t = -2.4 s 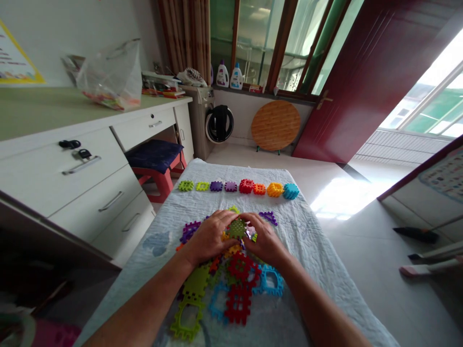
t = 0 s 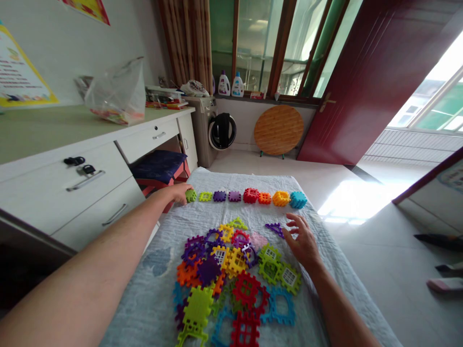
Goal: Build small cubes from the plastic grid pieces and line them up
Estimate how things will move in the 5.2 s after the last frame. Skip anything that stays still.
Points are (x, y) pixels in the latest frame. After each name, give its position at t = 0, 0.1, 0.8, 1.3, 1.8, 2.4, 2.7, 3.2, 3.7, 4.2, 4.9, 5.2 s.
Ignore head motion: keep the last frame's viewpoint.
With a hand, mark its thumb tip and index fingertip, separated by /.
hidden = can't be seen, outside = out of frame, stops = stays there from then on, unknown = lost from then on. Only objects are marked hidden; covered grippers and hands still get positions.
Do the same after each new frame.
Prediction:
lime green window piece: (270, 254) (270, 254) (270, 254) (270, 254) (270, 254) (277, 240) (273, 243) (290, 235) (293, 245) (292, 244) (294, 241) (291, 235)
left hand: (183, 203)/(193, 193) (183, 202)/(194, 193) (209, 220)/(212, 199) (208, 231)/(208, 223) (209, 232)/(208, 226) stops
right hand: (284, 228)/(285, 217) (284, 228)/(286, 217) (272, 254)/(270, 247) (279, 257)/(270, 251) (290, 240)/(284, 234) (282, 237)/(276, 233) (275, 239)/(274, 231) (284, 238)/(286, 225) (291, 251)/(293, 239) (290, 252)/(294, 241) (292, 250)/(295, 239) (289, 242)/(290, 232)

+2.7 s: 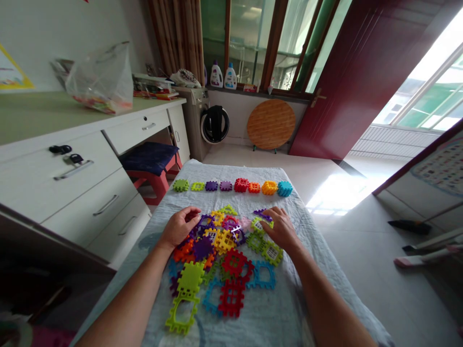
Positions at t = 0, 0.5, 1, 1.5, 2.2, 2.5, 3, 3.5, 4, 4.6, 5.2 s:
lime green window piece: (259, 225) (274, 217) (277, 227) (276, 227) (278, 224) (276, 217) (207, 188) (195, 184) (194, 185) (198, 185) (198, 185)
lime green grid piece: (256, 242) (256, 242) (256, 242) (256, 242) (256, 242) (256, 242) (256, 242) (256, 242) (256, 242) (256, 242) (260, 223)
left hand: (201, 217)/(201, 213) (202, 217)/(201, 213) (202, 216)/(202, 213) (202, 217)/(201, 213) (201, 217)/(201, 213) (200, 217)/(201, 214) (193, 211)/(195, 208) stops
right hand: (261, 222)/(261, 216) (270, 221)/(272, 210) (276, 233)/(278, 223) (275, 234)/(279, 224) (277, 232)/(280, 223) (274, 224)/(276, 216) (207, 196)/(210, 183) (195, 191)/(199, 180) (195, 189)/(199, 177) (263, 237)/(261, 230) (261, 231)/(258, 215)

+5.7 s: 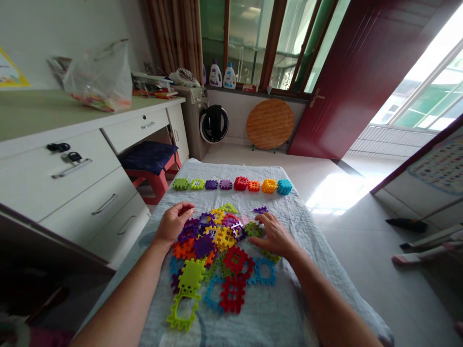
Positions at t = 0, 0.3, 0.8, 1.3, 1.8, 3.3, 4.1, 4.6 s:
lime green grid piece: (253, 229) (255, 226) (251, 226) (183, 181) stops
left hand: (195, 209)/(194, 207) (202, 213)/(201, 203) (248, 236)/(253, 221) (178, 187)/(186, 175) (175, 188)/(182, 175) (203, 218)/(201, 215) (195, 229)/(192, 226) (193, 228)/(192, 228)
right hand: (251, 239)/(254, 223) (258, 236)/(256, 219) (256, 235)/(255, 215) (264, 224)/(263, 205) (266, 222)/(265, 206) (266, 222)/(265, 207) (264, 224)/(259, 211) (264, 223)/(259, 212)

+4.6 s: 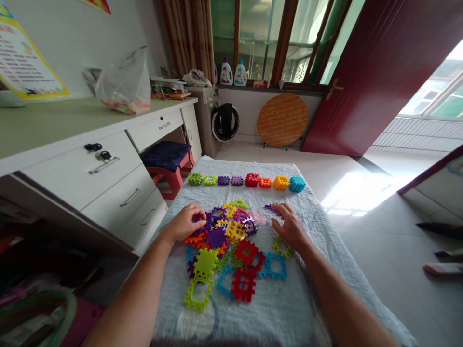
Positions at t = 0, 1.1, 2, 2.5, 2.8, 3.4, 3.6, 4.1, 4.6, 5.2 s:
solid dark purple square piece: (216, 237) (259, 202) (260, 208) (258, 209) (257, 210) (260, 211) (260, 211) (259, 210) (253, 203) (222, 179)
dark purple frame piece: (250, 227) (250, 227) (250, 227) (250, 225) (263, 202) (259, 208) (260, 208) (259, 208) (253, 201) (222, 178)
left hand: (206, 221)/(205, 222) (204, 204)/(206, 206) (200, 196)/(200, 198) stops
right hand: (274, 221)/(270, 208) (263, 197)/(260, 198) (258, 216)/(256, 203) (252, 238)/(245, 218) (260, 211)/(259, 199) (257, 217)/(260, 203) (257, 217)/(259, 202) (258, 218)/(258, 199) (254, 210)/(252, 199) (222, 184)/(223, 174)

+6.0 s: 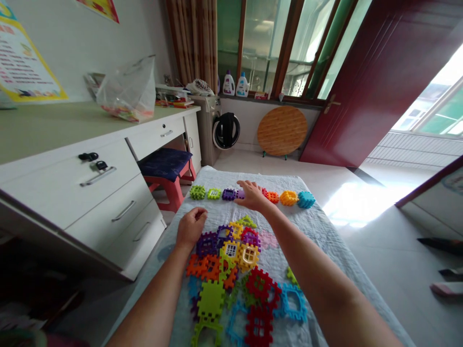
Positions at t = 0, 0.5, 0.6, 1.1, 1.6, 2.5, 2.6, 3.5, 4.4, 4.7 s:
magenta window piece: (250, 237) (250, 237) (250, 237) (263, 238) (272, 235) stops
magenta window piece: (207, 245) (207, 245) (207, 245) (207, 245) (207, 245) (208, 243) (208, 244) (240, 237) (252, 225) (274, 232)
left hand: (207, 213)/(208, 214) (207, 215)/(208, 214) (207, 215)/(208, 214) (208, 215)/(208, 214) (211, 224)/(210, 221) (209, 235)/(209, 233) (211, 235)/(211, 233) (233, 238)/(229, 236) (215, 217)/(213, 220) (215, 218)/(213, 219)
right hand: (236, 201)/(237, 184) (276, 250)/(268, 236) (271, 254)/(258, 236) (275, 251)/(260, 233) (281, 245)/(271, 229) (278, 241)/(272, 233) (278, 241)/(272, 233) (279, 241)/(272, 233) (252, 234)/(247, 218) (274, 239)/(273, 228)

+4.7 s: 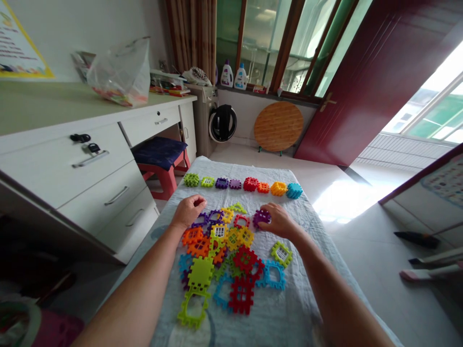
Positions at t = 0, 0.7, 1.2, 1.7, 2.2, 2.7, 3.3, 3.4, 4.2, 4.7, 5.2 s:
magenta window piece: (261, 221) (257, 218) (235, 183) (233, 184) (233, 184) hidden hidden hidden hidden hidden hidden
magenta window piece: (262, 217) (257, 217) (235, 180) stops
dark purple arch frame piece: (216, 217) (216, 217) (216, 217) (216, 217) (216, 217) (216, 217) (216, 217) (216, 217) (215, 216) (198, 218) (203, 219)
left hand: (207, 202)/(205, 205) (206, 202)/(206, 205) (207, 202)/(206, 204) (206, 202)/(206, 204) (206, 202)/(206, 204) (206, 202)/(206, 204) (207, 203)/(207, 205) (207, 203)/(207, 206) (216, 224)/(221, 209) (199, 226)/(207, 213) (205, 229)/(208, 216)
right hand: (261, 223)/(261, 214) (256, 224)/(258, 214) (236, 186)/(237, 177) (234, 190)/(233, 177) (235, 191)/(231, 174) (270, 196)/(268, 186) (278, 222)/(273, 218) stops

